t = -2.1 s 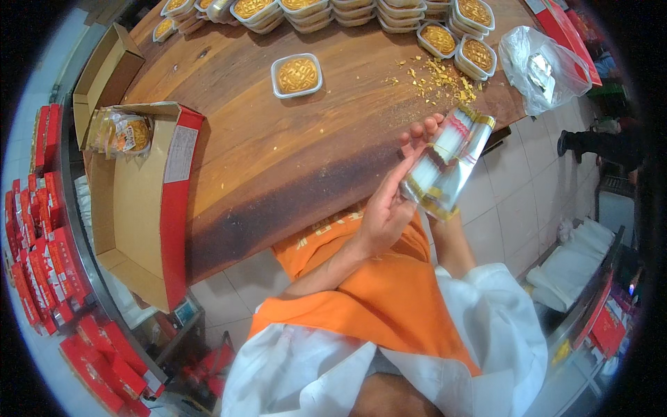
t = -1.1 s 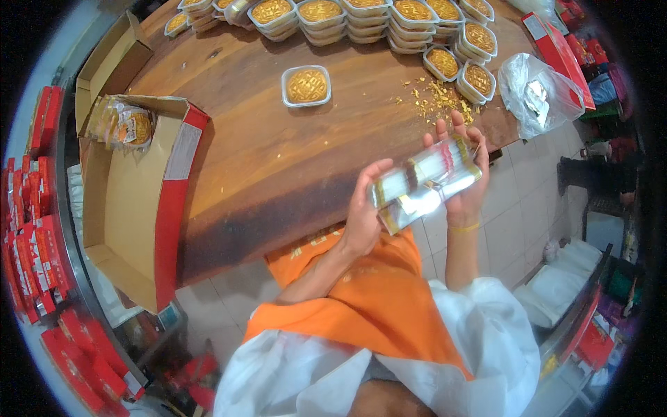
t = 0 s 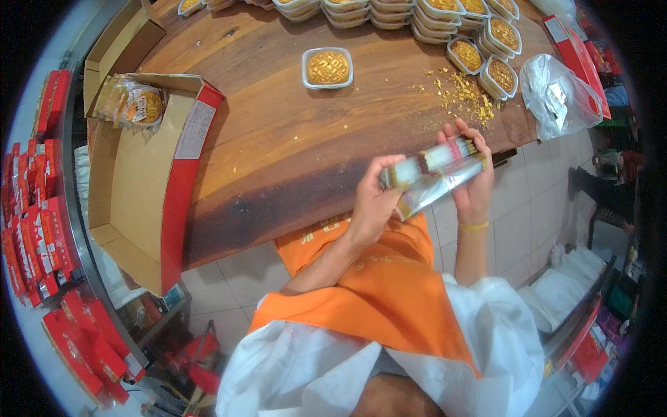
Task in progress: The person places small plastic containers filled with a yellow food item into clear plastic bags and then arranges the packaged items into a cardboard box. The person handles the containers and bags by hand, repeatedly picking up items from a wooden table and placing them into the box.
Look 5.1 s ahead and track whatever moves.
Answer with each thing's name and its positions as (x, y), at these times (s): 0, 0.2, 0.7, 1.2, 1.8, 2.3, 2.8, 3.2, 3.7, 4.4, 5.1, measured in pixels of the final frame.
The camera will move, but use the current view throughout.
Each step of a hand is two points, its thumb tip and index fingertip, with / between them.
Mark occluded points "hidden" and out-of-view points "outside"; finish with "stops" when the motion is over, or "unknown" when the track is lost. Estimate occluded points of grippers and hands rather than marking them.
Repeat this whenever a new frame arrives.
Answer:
stack of clear gold-edged plastic bags: (432, 174) (423, 169) (411, 162) (397, 145) (408, 144) (404, 148) (407, 147) (403, 142) (393, 144) (399, 147) (371, 134)
left hand: (404, 178)/(402, 157) (392, 175)/(394, 153) (381, 168)/(382, 144) (355, 155)/(349, 134) (380, 168)/(367, 142) (388, 170)/(366, 132) (368, 167)/(369, 140) (365, 163)/(364, 137) (357, 157)/(357, 133) (368, 187)/(386, 164) (340, 155)/(346, 138)
right hand: (479, 138)/(467, 128) (499, 143)/(496, 134) (489, 160)/(480, 136) (514, 183)/(481, 116) (422, 136)/(420, 124) (418, 139)/(413, 126) (426, 138)/(421, 125) (409, 150)/(417, 126) (414, 151)/(414, 124) (415, 157)/(414, 130) (461, 136)/(408, 126)

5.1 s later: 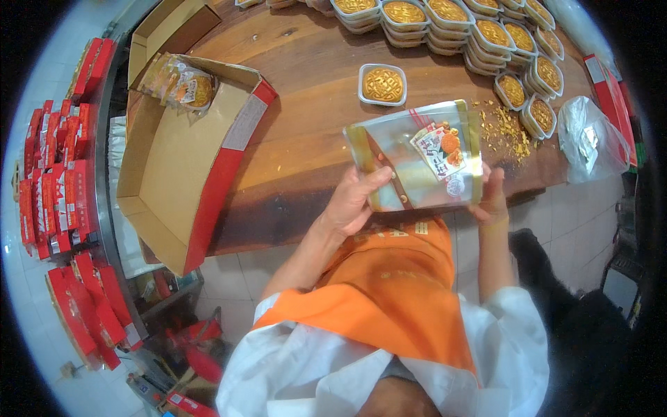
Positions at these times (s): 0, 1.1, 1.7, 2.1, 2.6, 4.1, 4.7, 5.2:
stack of clear gold-edged plastic bags: (417, 156) (333, 163) (330, 166) (336, 163) (338, 163) (336, 162) (332, 163) (330, 163)
plastic container with yellow mooncake: (382, 85) (382, 85) (382, 85) (382, 85) (381, 84) (403, 109) (397, 120) (386, 146)
left hand: (387, 171)/(393, 156) (319, 192)/(337, 180) (347, 138)/(351, 122) (358, 159)/(349, 142) (359, 162)/(351, 151) (357, 159)/(352, 150) (352, 151)/(350, 148) (350, 153)/(348, 148)
right hand: (498, 171)/(451, 153) (374, 161)/(356, 155) (382, 171)/(360, 166) (403, 147)/(389, 133) (406, 106)/(402, 98) (442, 124)/(433, 119) (426, 139)/(414, 129) (418, 151)/(413, 150)

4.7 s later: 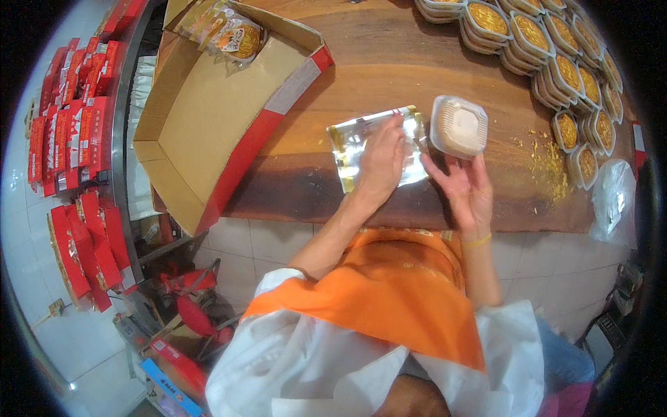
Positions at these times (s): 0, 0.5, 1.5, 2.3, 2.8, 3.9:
stack of clear gold-edged plastic bags: (378, 149) (378, 150) (364, 164) (364, 164) (372, 158) (499, 237)
plastic container with yellow mooncake: (459, 127) (441, 149) (452, 143) (317, 49) (241, 42) (242, 41)
single clear printed plastic bag: (380, 146) (384, 146) (434, 157) (324, 47) (233, 38) (234, 35)
left hand: (402, 143)/(401, 139) (400, 144)/(400, 139) (418, 137)/(422, 129) (324, 82)/(318, 26) (235, 50)/(206, 50) (452, 203)/(468, 191)
right hand: (480, 154)/(471, 140) (469, 163)/(464, 160) (487, 181)/(481, 167) (501, 47)/outside (445, 166)/(441, 157) (494, 219)/(501, 205)

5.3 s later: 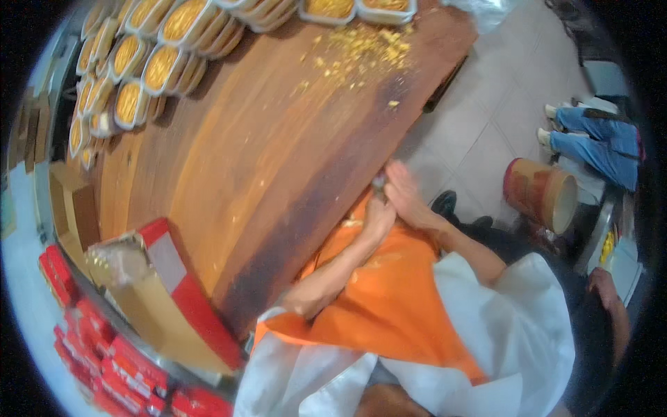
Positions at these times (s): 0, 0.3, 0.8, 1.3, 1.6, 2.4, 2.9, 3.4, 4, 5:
stack of clear gold-edged plastic bags: (379, 186) (387, 191) (383, 181) (378, 196) (393, 175) (393, 199) (439, 189) (302, 239) (218, 259) (207, 249)
left hand: (395, 190)/(391, 178) (392, 190)/(387, 186) (385, 188)/(386, 186) (379, 191)/(375, 191) (378, 194)/(374, 185) (393, 197)/(393, 199) (429, 209)/(429, 185) (320, 210)/(310, 189) (203, 229)/(219, 199) (178, 225)/(199, 211)
right hand: (386, 197)/(383, 178) (377, 186)/(379, 180) (388, 180)/(384, 165) (368, 184)/(373, 173) (376, 166)/(372, 165) (380, 173)/(376, 165) (487, 168)/(455, 155) (351, 153)/(345, 137) (225, 174)/(220, 186) (229, 166)/(227, 176)

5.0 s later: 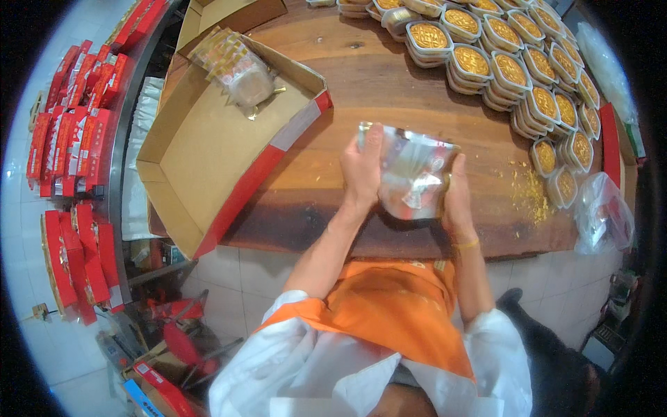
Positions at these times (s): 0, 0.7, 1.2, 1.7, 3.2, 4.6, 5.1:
stack of clear gold-edged plastic bags: (411, 172) (395, 156) (385, 163) (387, 160) (389, 160) (394, 165) (394, 165)
plastic container with yellow mooncake: (510, 69) (510, 69) (510, 69) (510, 69) (437, 160) (261, 72) (284, 101)
single clear printed plastic bag: hidden hidden hidden hidden (396, 158) (253, 69) (275, 97)
left hand: (374, 127)/(386, 141) (352, 125)/(364, 141) (359, 130)/(349, 123) (407, 155)/(408, 136) (403, 161)/(404, 155) (256, 77)/(253, 64) (239, 92)/(212, 79)
right hand: (448, 155)/(428, 153) (441, 128)/(430, 127) (386, 167)/(388, 145) (418, 159)/(413, 136) (461, 157)/(455, 158) (454, 127)/(456, 112) (519, 101)/(518, 93)

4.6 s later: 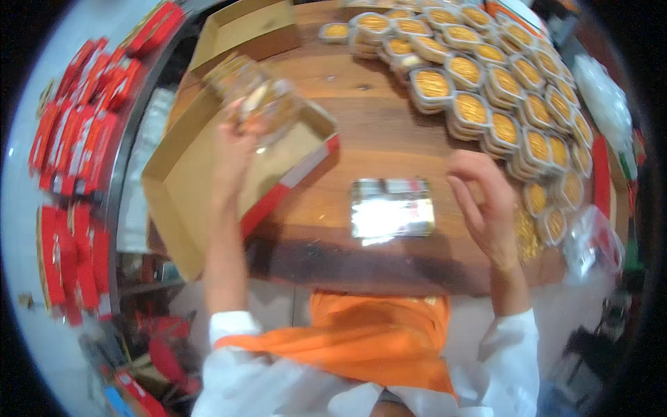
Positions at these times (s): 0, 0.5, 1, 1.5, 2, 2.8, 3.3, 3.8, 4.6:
stack of clear gold-edged plastic bags: (392, 207) (392, 207) (389, 205) (389, 204) (388, 205) (377, 234) stops
plastic container with yellow mooncake: (271, 109) (290, 139) stops
plastic container with yellow mooncake: (537, 145) (534, 143) (514, 145) (465, 189) (432, 205) (401, 196) (391, 203) (399, 202) (379, 201)
single clear printed plastic bag: (265, 106) (282, 135) stops
left hand: (267, 115)/(265, 101) (246, 125)/(221, 109) (403, 209)/(403, 196) (395, 198)/(397, 193) (401, 203)/(402, 198) (374, 169)/(382, 170) (371, 172)/(396, 172) (380, 179)/(389, 176) (377, 153)/(383, 153)
right hand: (451, 180)/(454, 166) (511, 144)/(511, 136) (528, 150)/(525, 141) (489, 193)/(482, 193) (456, 201)/(450, 204) (444, 207)/(448, 179) (425, 208)/(416, 199) (436, 221)/(432, 212) (423, 204)/(420, 187)

